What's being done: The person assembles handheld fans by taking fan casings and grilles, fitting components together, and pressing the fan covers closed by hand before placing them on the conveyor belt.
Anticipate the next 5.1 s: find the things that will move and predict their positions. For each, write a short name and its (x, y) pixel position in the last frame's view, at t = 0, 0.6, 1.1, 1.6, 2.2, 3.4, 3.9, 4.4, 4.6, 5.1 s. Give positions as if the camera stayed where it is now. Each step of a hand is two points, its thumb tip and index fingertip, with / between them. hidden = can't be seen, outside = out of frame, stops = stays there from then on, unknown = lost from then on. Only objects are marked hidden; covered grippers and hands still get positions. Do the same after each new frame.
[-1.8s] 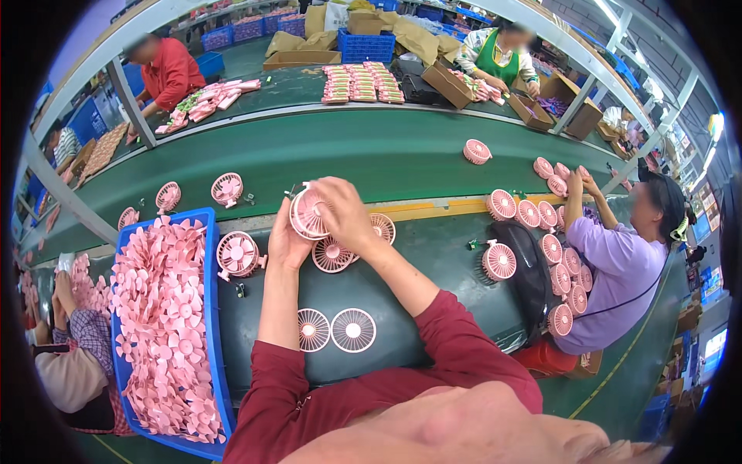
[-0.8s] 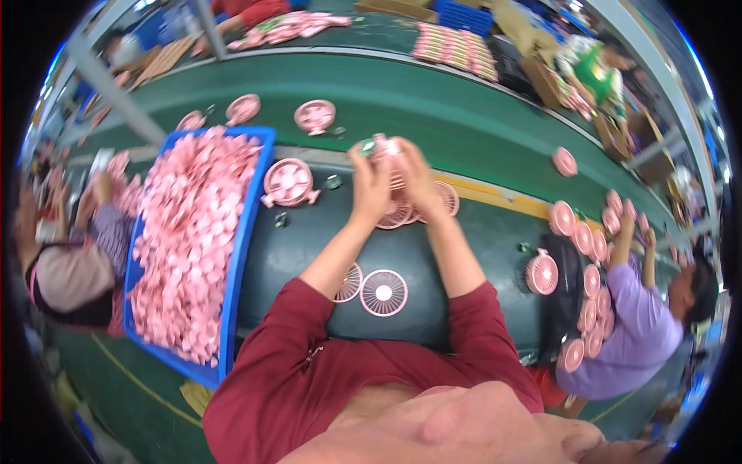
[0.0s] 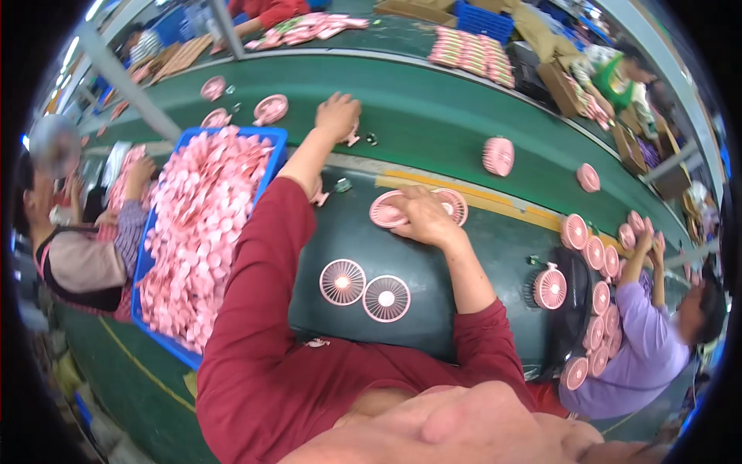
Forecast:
pink fan casing: (345, 128) (408, 165) (415, 187) (415, 182) (461, 141) (528, 163) stops
pink fan casing: (270, 110) (270, 110) (270, 110) (270, 110) (270, 110) (377, 141) (385, 168) (368, 166) (374, 164) (452, 146)
round pink fan grille: (390, 210) (429, 177) (409, 184) (413, 180) (462, 138) (530, 160) stops
round pink fan grille: hidden (387, 215) (387, 215) (387, 215) (387, 215) (406, 150) (380, 167) (371, 166) (380, 162) (457, 145)
left hand: (350, 115)/(352, 109) (364, 140)/(390, 140) (362, 149)/(389, 151) (359, 163)/(368, 159) (350, 129)/(336, 110) (361, 125)/(356, 126) (359, 143)/(384, 143) (351, 153)/(356, 146) (370, 159)/(362, 145) (388, 133)/(377, 111)
right hand: (395, 228)/(388, 205) (407, 172)/(409, 158) (383, 189)/(395, 153) (381, 185)/(388, 155) (428, 165)/(440, 145) (403, 146)/(406, 139) (379, 174)/(385, 146) (378, 172)/(383, 144) (382, 170)/(383, 145) (446, 145)/(470, 131)

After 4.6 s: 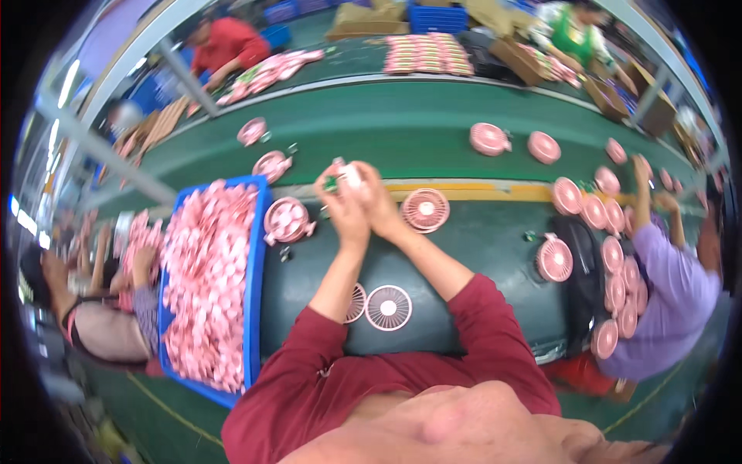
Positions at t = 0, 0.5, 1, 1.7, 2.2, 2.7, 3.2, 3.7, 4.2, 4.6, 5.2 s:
pink fan casing: (347, 183) (413, 149) (554, 152) stops
pink fan casing: (271, 166) (271, 166) (288, 167) (370, 171) (363, 200) (357, 196) (358, 193) (370, 189) (382, 190) stops
round pink fan grille: (355, 180) (418, 146) (556, 150) stops
round pink fan grille: (425, 209) (425, 209) (419, 211) (423, 156) (362, 197) (357, 198) (360, 190) (370, 191) (381, 192) stops
left hand: (341, 180)/(331, 169) (356, 151)/(341, 133) (295, 159)/(292, 151) (347, 157)/(360, 153) (331, 182)/(353, 174) (308, 194)/(321, 180) (342, 203)/(329, 182) (325, 186)/(324, 176) (329, 193)/(320, 179) (334, 193)/(326, 176) (331, 188)/(330, 173)
right hand: (353, 187)/(353, 163) (416, 147)/(436, 127) (409, 224)/(404, 190) (409, 155)/(419, 150) (345, 222)/(347, 188) (332, 230)/(331, 178) (358, 196)/(340, 169) (334, 214)/(343, 168) (353, 192)/(335, 168) (349, 190)/(340, 169) (339, 208)/(350, 167)

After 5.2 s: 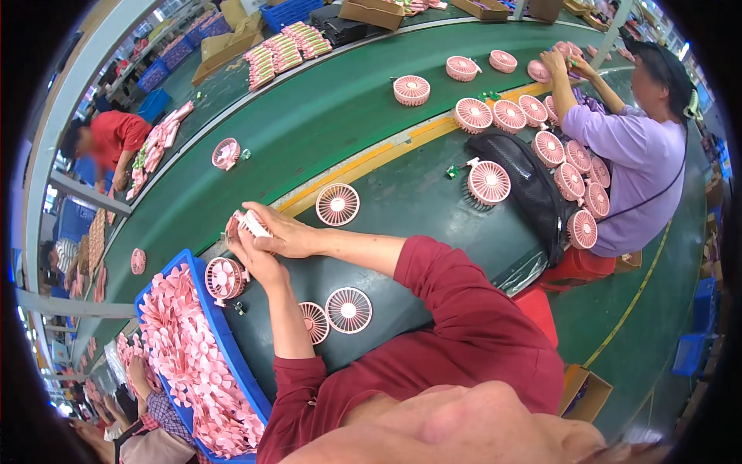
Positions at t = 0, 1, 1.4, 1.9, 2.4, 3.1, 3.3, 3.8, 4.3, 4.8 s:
pink fan casing: (249, 226) (252, 199) (277, 163) stops
pink fan casing: (226, 153) (226, 153) (226, 153) (244, 148) (268, 177) (277, 208) (276, 220) (273, 211) (317, 159) (354, 130)
round pink fan grille: (257, 224) (258, 195) (277, 159) stops
round pink fan grille: (337, 204) (337, 204) (337, 204) (329, 205) (328, 178) (291, 196) (289, 209) (281, 196) (322, 152) (353, 126)
left hand: (238, 231)/(232, 218) (241, 206)/(231, 202) (257, 166)/(239, 151) (275, 145)/(264, 143) (264, 168)/(260, 169) (261, 197)/(276, 184) (256, 203)/(273, 189) (274, 214)/(264, 207) (301, 235)/(283, 219) (334, 330)/(294, 290)
right hand: (250, 248)/(246, 202) (249, 210)/(245, 191) (317, 168)/(316, 140) (324, 217)/(316, 191) (318, 168)/(319, 161) (290, 222)/(282, 196) (288, 234)/(262, 202) (282, 207)/(269, 195) (304, 170)/(305, 138) (300, 203)/(293, 194)

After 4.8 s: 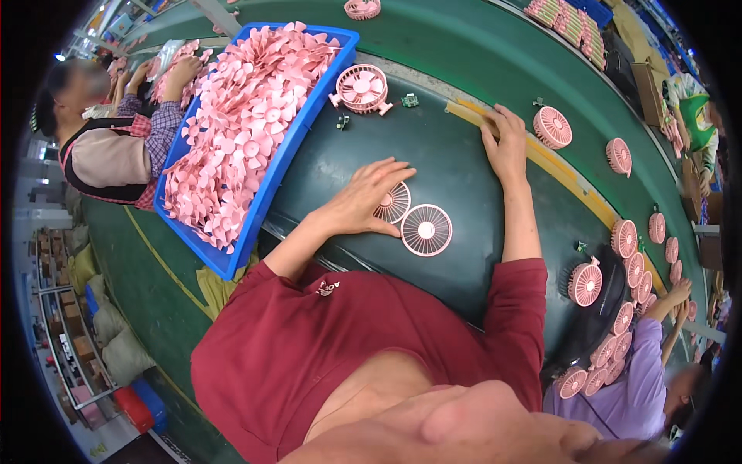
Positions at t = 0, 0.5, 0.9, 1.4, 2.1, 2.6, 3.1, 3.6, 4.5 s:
pink fan casing: (362, 87) (365, 89) (377, 90) (455, 127) (470, 122) (468, 113) (474, 118) (481, 114) (606, 137)
pink fan casing: (362, 8) (362, 8) (362, 8) (362, 8) (362, 8) (362, 8) (362, 8) (362, 8) (456, 40)
round pink fan grille: (391, 201) (387, 195) (404, 166) (466, 127) (481, 120) (485, 116) (489, 124) (496, 118) (610, 135)
left hand: (395, 233)/(410, 173) (370, 103)/(389, 88) (374, 64)/(376, 60) (437, 106)/(450, 112) (479, 135)/(464, 96) (454, 109)/(452, 85) (451, 99)/(455, 85) (462, 116)/(458, 92) (443, 28)/(423, 10)
right hand: (485, 127)/(488, 117) (389, 222)/(383, 169) (394, 194)/(396, 143) (446, 137)/(471, 99) (491, 118)/(460, 102) (465, 127)/(468, 97) (465, 121)/(476, 93) (476, 117)/(464, 96) (427, 261)/(423, 209)

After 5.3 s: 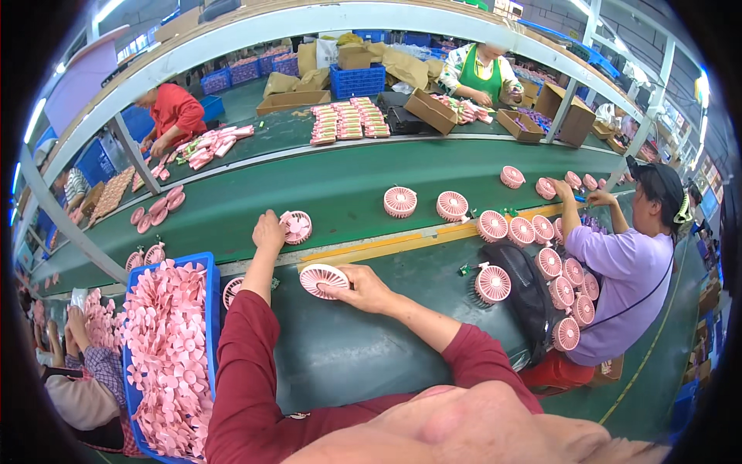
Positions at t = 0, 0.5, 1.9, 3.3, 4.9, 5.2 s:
pink fan casing: (294, 226) (299, 228) (288, 254) (439, 193) stops
round pink fan grille: (325, 281) (310, 262) (297, 254) (439, 190) stops
left hand: (280, 224)/(271, 219) (287, 226)/(280, 226) (274, 251)/(273, 235) (185, 347)/(235, 376) (196, 337)/(239, 372) (198, 340)/(244, 372)
right hand: (322, 293)/(321, 281) (307, 270)/(305, 259) (296, 261)/(290, 231) (338, 240)/(335, 235) unknown

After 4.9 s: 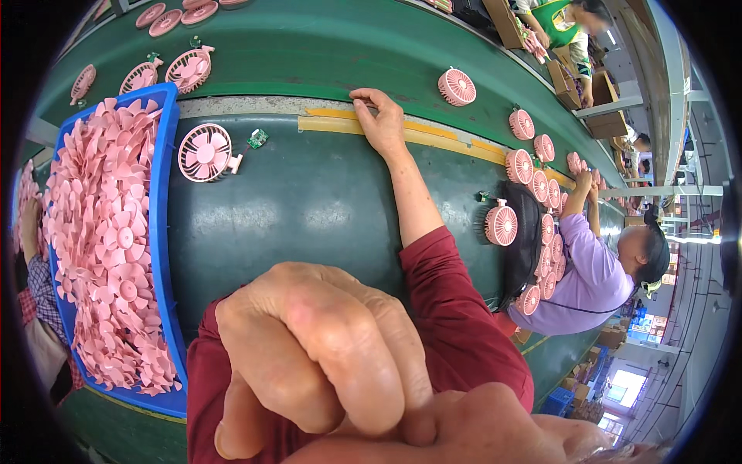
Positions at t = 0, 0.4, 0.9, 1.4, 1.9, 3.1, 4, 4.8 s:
pink fan casing: (189, 71) (189, 71) (189, 71) (189, 71) (189, 71) (189, 71) (295, 72) (263, 116)
pink fan casing: (140, 79) (140, 79) (140, 79) (140, 79) (140, 79) (140, 79) (238, 69) (204, 101)
left hand: outside/(310, 429) outside/(322, 427) (365, 382)/(281, 330) (367, 353)/(300, 287) (369, 334)/(319, 284) (372, 133)/(379, 107) (264, 67)/(264, 62) (244, 104)/(244, 97)

